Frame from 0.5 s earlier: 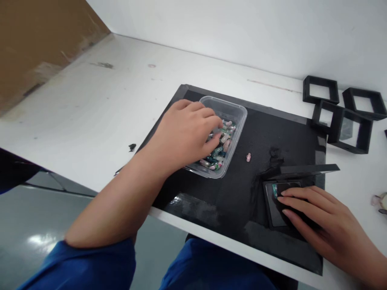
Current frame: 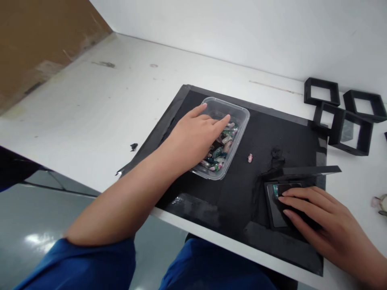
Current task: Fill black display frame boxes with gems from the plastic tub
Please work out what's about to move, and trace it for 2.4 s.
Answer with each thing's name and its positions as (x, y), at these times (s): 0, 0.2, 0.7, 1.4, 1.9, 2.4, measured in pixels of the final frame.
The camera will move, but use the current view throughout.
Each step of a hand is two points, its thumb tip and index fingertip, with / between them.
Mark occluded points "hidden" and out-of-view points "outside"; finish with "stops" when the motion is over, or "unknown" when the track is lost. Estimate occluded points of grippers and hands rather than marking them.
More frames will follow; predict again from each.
left hand: (207, 132)/(227, 117) (213, 132)/(227, 126) (223, 132)/(219, 136) (225, 116)/(225, 121) (220, 135)/(217, 128) (223, 134)/(222, 135)

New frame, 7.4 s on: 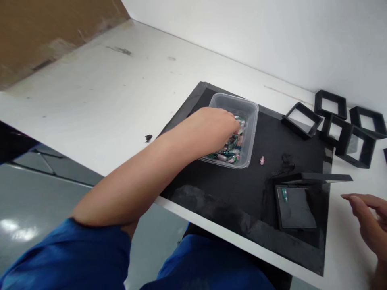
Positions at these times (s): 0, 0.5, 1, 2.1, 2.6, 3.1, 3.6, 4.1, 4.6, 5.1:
left hand: (226, 132)/(230, 138) (225, 148)/(230, 154) (234, 138)/(226, 142) (369, 272)/(366, 286) (361, 245)/(354, 250) (339, 237)/(356, 239) (331, 226)/(347, 228) (334, 217)/(374, 214) (330, 213)/(348, 220) (320, 206)/(349, 222)

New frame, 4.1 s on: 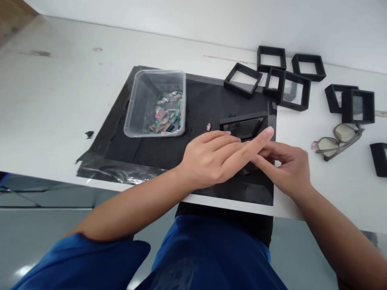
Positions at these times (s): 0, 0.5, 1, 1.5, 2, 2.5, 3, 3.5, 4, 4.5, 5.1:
left hand: (253, 152)/(268, 135) (245, 149)/(254, 148) (228, 144)/(240, 146) (239, 155)/(248, 158) (249, 178)/(245, 180) (247, 176)/(245, 179) (244, 178)/(246, 183) (115, 69)/outside (161, 121)/(164, 72) (153, 110)/(173, 84) (164, 119)/(184, 102)
right hand: (248, 156)/(248, 151) (252, 159)/(252, 144) (243, 161)/(239, 149) (247, 149)/(243, 149) (240, 153)/(239, 149) (242, 152)/(238, 145) (244, 151)/(239, 148) (246, 154)/(245, 151) (249, 159)/(249, 152) (250, 163)/(248, 153) (250, 164)/(246, 153)

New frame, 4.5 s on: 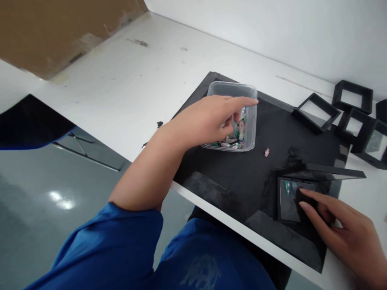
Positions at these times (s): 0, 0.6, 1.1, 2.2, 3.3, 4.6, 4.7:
dark gem with pink stone: hidden hidden hidden hidden (351, 283) (298, 186) (298, 186)
left hand: (228, 123)/(254, 103) (230, 132)/(251, 119) (231, 132)/(248, 123) (246, 127)/(242, 130) (342, 264)/(334, 273) unknown
right hand: (305, 208)/(302, 193) (305, 209)/(300, 193) (306, 208)/(303, 187) (304, 208)/(299, 190) outside/(318, 253) (305, 195)/(299, 187) (303, 196)/(299, 189)

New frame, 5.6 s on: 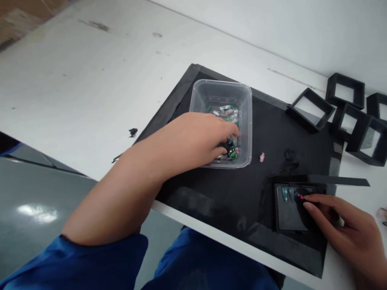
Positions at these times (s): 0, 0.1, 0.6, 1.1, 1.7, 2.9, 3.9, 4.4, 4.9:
silvery grey oblong gem: hidden hidden hidden hidden hidden hidden outside outside (357, 284)
left hand: (219, 146)/(233, 139) (221, 147)/(233, 136) (220, 137)/(227, 144) (216, 138)/(232, 138) (227, 136)/(225, 142) unknown
right hand: (307, 207)/(305, 200) (305, 208)/(303, 201) (310, 209)/(304, 201) (307, 210)/(303, 201) (306, 211)/(302, 199) (320, 218)/(308, 205) outside outside (363, 285)/(356, 286)

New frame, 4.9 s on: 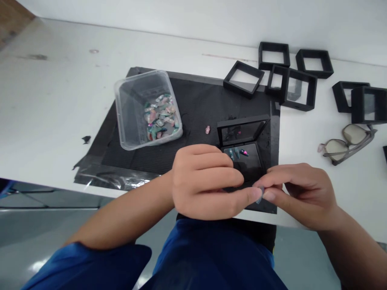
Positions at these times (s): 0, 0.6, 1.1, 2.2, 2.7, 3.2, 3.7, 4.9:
silvery grey oblong gem: (260, 195) hidden hidden (249, 156) stops
left hand: (244, 193)/(244, 204) (251, 183)/(241, 184) (226, 144)/(234, 137) (157, 111)/(166, 106) (146, 129)/(170, 118) (150, 124)/(175, 116) (152, 122)/(174, 107) (165, 116)/(175, 94)
right hand: (260, 193)/(254, 195) (249, 186)/(246, 175) (256, 161)/(251, 150) (258, 163)/(257, 157) (261, 160)/(260, 156) (260, 163)/(260, 157) (261, 165)/(260, 157) (259, 167)/(260, 156)

